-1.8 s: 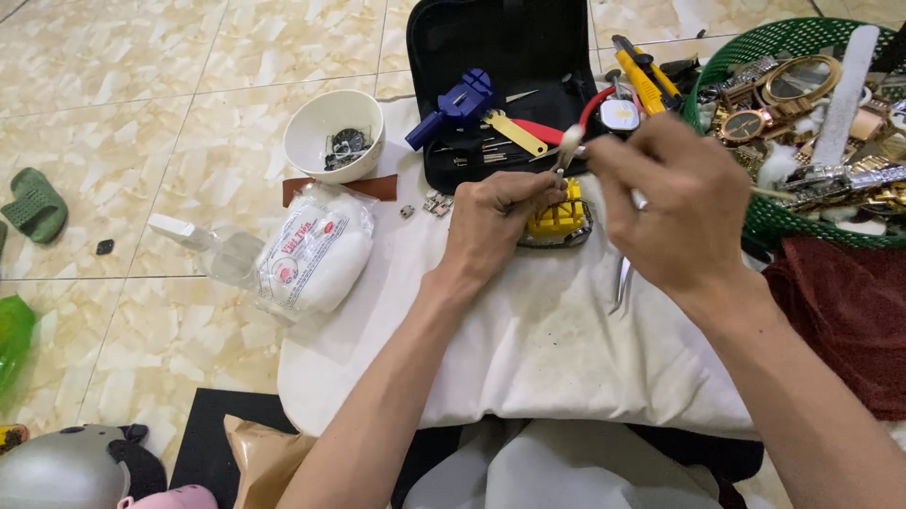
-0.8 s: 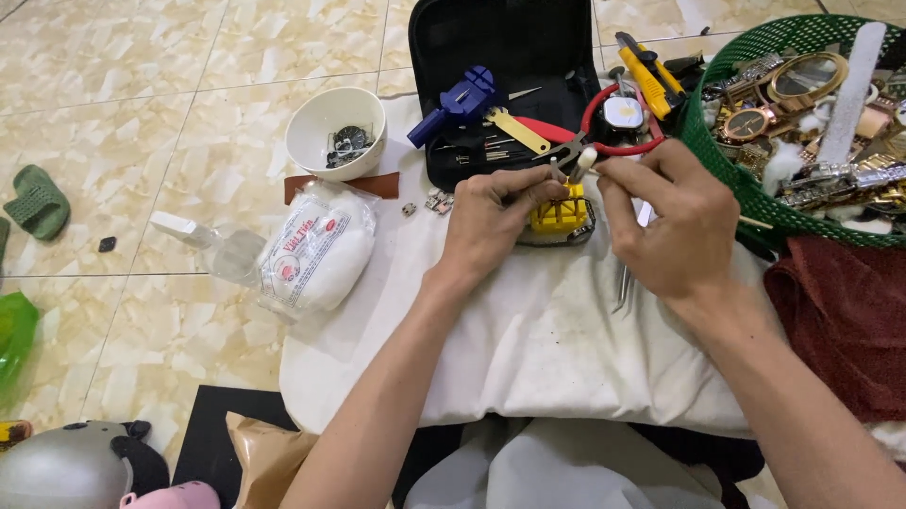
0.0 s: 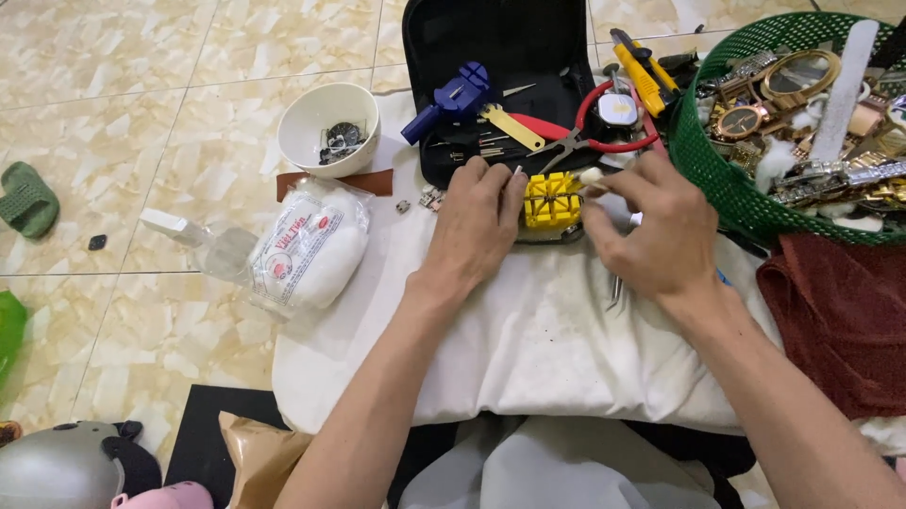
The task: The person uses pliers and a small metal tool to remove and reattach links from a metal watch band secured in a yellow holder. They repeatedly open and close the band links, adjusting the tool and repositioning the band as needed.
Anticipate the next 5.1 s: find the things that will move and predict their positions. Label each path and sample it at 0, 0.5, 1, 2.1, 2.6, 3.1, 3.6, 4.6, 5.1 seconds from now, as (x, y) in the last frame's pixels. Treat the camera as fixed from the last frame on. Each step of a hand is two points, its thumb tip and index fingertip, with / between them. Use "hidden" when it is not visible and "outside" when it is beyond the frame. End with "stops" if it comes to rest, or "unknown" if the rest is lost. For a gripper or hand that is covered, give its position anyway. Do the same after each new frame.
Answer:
small hammer with white-tipped head: (617, 191) (613, 197) (612, 197) (608, 175) (603, 183) (595, 193) (595, 194) (600, 187) (600, 188)
metal link watch band: (558, 226) (553, 226) (552, 229) (560, 215) (555, 198) (556, 200) (557, 205) (557, 220) (554, 222)
left hand: (520, 175)/(513, 191) (512, 187)/(513, 187) (545, 208)/(547, 200) (559, 199)/(556, 192) (553, 201)/(557, 183) (556, 199)/(554, 182) (553, 200)/(552, 189) stops
right hand: (588, 204)/(596, 187) (593, 201)/(589, 199) (599, 200)/(597, 203) (601, 177)/(597, 168) (578, 192)/(568, 182) (573, 199)/(563, 192) (567, 200)/(560, 191) (574, 184)/(569, 205) (579, 175)/(579, 187)

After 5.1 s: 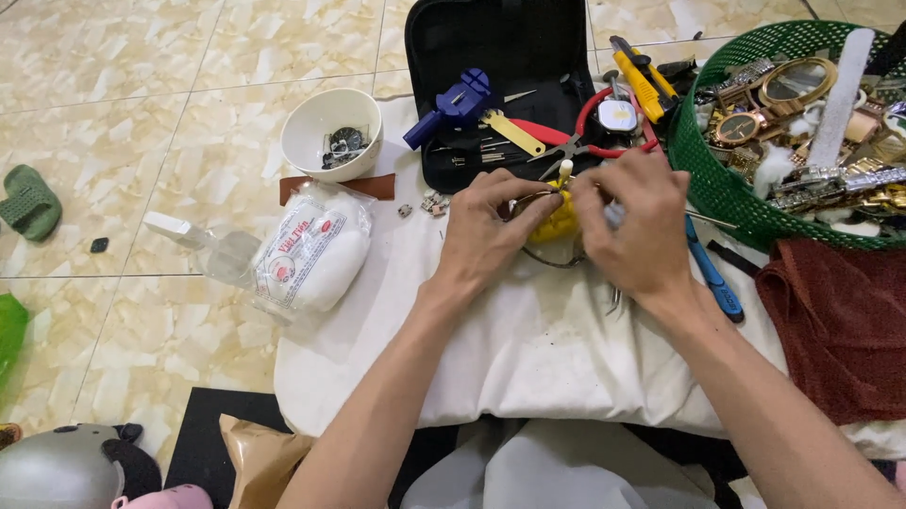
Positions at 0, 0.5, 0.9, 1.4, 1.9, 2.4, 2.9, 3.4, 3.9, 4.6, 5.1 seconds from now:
left hand: (553, 203)/(552, 191) (544, 193)/(538, 175) (549, 194)/(543, 183) (547, 196)/(540, 184) (543, 200)/(537, 187) (542, 202)/(536, 192) stops
right hand: (579, 175)/(580, 187) (612, 177)/(601, 173) (598, 172)/(576, 162) (596, 173)/(574, 166) (588, 180)/(568, 171) (581, 197)/(569, 185) stops

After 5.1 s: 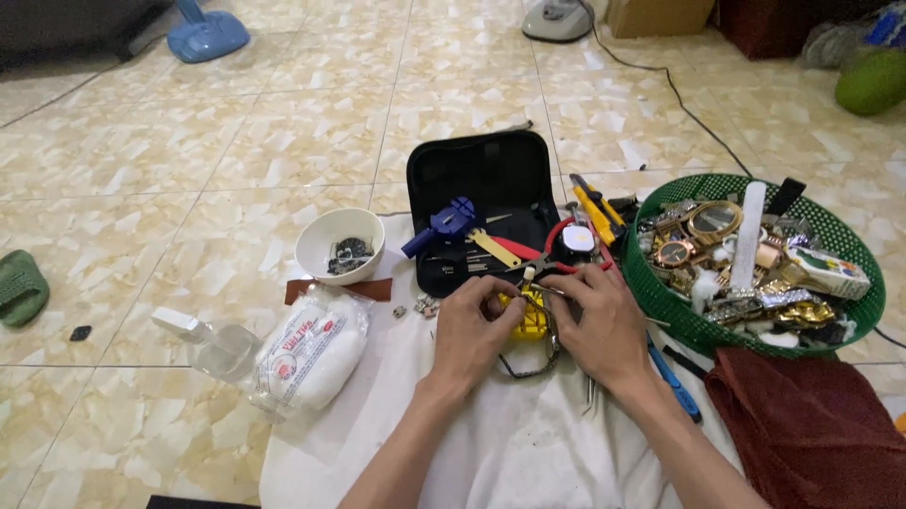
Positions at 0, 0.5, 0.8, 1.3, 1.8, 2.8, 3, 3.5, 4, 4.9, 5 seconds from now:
left hand: (520, 305)/(516, 301) (524, 307)/(517, 301) (519, 306)/(517, 297) (521, 306)/(518, 297) (518, 306)/(517, 298) (522, 305)/(522, 295) (523, 303)/(522, 295) (524, 303)/(522, 295) (525, 304)/(522, 294) (527, 313)/(524, 302) (520, 325)/(524, 305)

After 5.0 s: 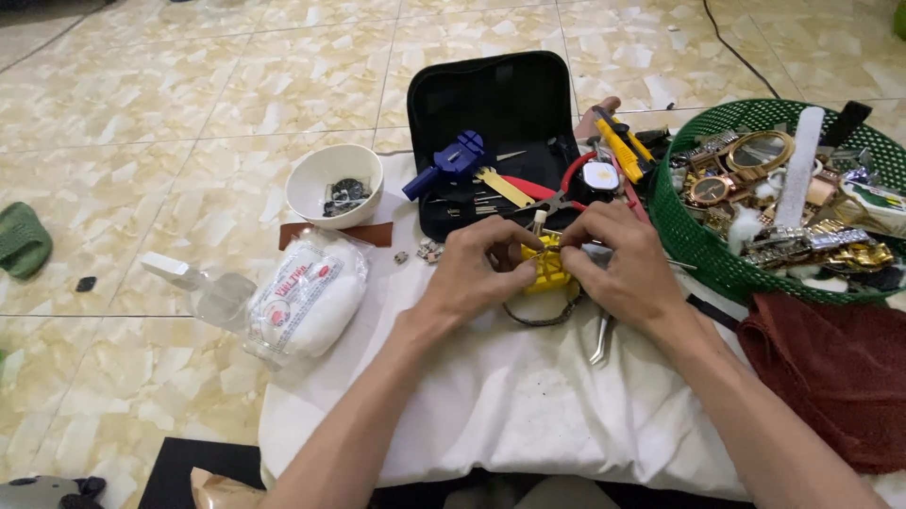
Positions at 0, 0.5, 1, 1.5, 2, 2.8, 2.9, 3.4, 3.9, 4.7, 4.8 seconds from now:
metal link watch band: (545, 283) (538, 280) (536, 270) (534, 275) (530, 277) stops
thin steel pin punch: hidden hidden hidden hidden hidden hidden hidden (493, 251) (493, 246) (477, 240) (475, 239)
left hand: (533, 270)/(538, 248) (504, 275)/(519, 256) (507, 269)/(518, 255) (503, 275)/(519, 259) (497, 271)/(525, 253) (489, 266)/(512, 257) (494, 262)/(512, 251) (463, 231)/(476, 223) (485, 257)/(488, 249) (502, 274)/(482, 259) (500, 279)/(486, 267)
right hand: (564, 248)/(561, 248) (567, 254)/(557, 245) (574, 245)/(557, 242) (573, 249)/(558, 244) (559, 258)/(551, 253) (586, 239)/(570, 233) (584, 240)/(573, 235) (585, 227)/(572, 222) (585, 230)/(572, 222) (565, 258)/(563, 260) (567, 253)/(565, 256)

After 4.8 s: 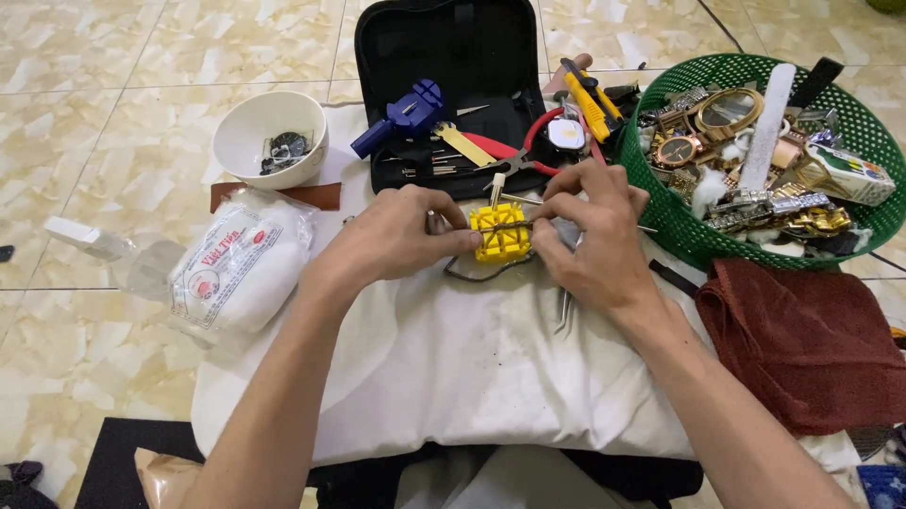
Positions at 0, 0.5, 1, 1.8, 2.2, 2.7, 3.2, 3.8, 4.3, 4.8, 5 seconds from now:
metal link watch band: (494, 247) (504, 229) (499, 218) (499, 215) (499, 216) (499, 218) stops
thin steel pin punch: (441, 204) (425, 198) hidden hidden hidden hidden hidden hidden hidden (455, 218) (472, 186)
left hand: (468, 247)/(455, 235) (470, 239)/(467, 221) (448, 236)/(463, 235) (446, 225)/(460, 233) (446, 228)/(460, 234) (449, 229)/(465, 234) (451, 232)/(471, 231) (449, 228)/(468, 232) (463, 239)/(464, 235) (448, 231)/(459, 209) (481, 197)/(495, 182)
right hand: (540, 221)/(538, 224) (549, 197)/(535, 176) (539, 215)/(533, 207) (544, 210)/(532, 207) (542, 214)/(532, 209) (544, 213)/(534, 211) (546, 221)/(539, 220) (517, 235)/(506, 226) (516, 238)/(508, 233) (524, 232)/(514, 228) (530, 228)/(519, 226)

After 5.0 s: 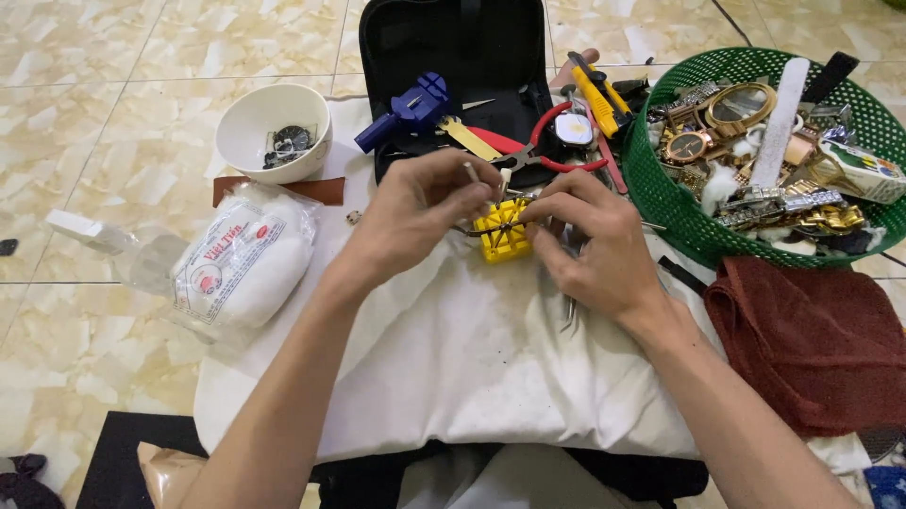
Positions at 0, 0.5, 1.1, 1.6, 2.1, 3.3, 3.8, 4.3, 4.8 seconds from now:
small hammer with white-tipped head: (546, 199) (547, 199) (552, 201) (549, 200) (549, 200) (553, 177) (560, 180) (566, 167) (570, 159)
thin steel pin punch: (477, 181) (504, 188) (508, 191) (507, 191) (505, 191) (504, 197) stops
left hand: (487, 193)/(501, 177) (516, 187)/(522, 184) (512, 189)/(519, 183) (515, 191)/(520, 183) (515, 191)/(519, 181) (513, 212)/(517, 188) (510, 214)/(516, 194) stops
right hand: (536, 224)/(525, 222) (540, 224)/(528, 216) (566, 197)/(555, 194) (563, 199)/(554, 195) (562, 200)/(552, 195) (572, 191)/(562, 184) (581, 186)/(566, 178) (594, 173)/(577, 164) (595, 166)/(584, 165)

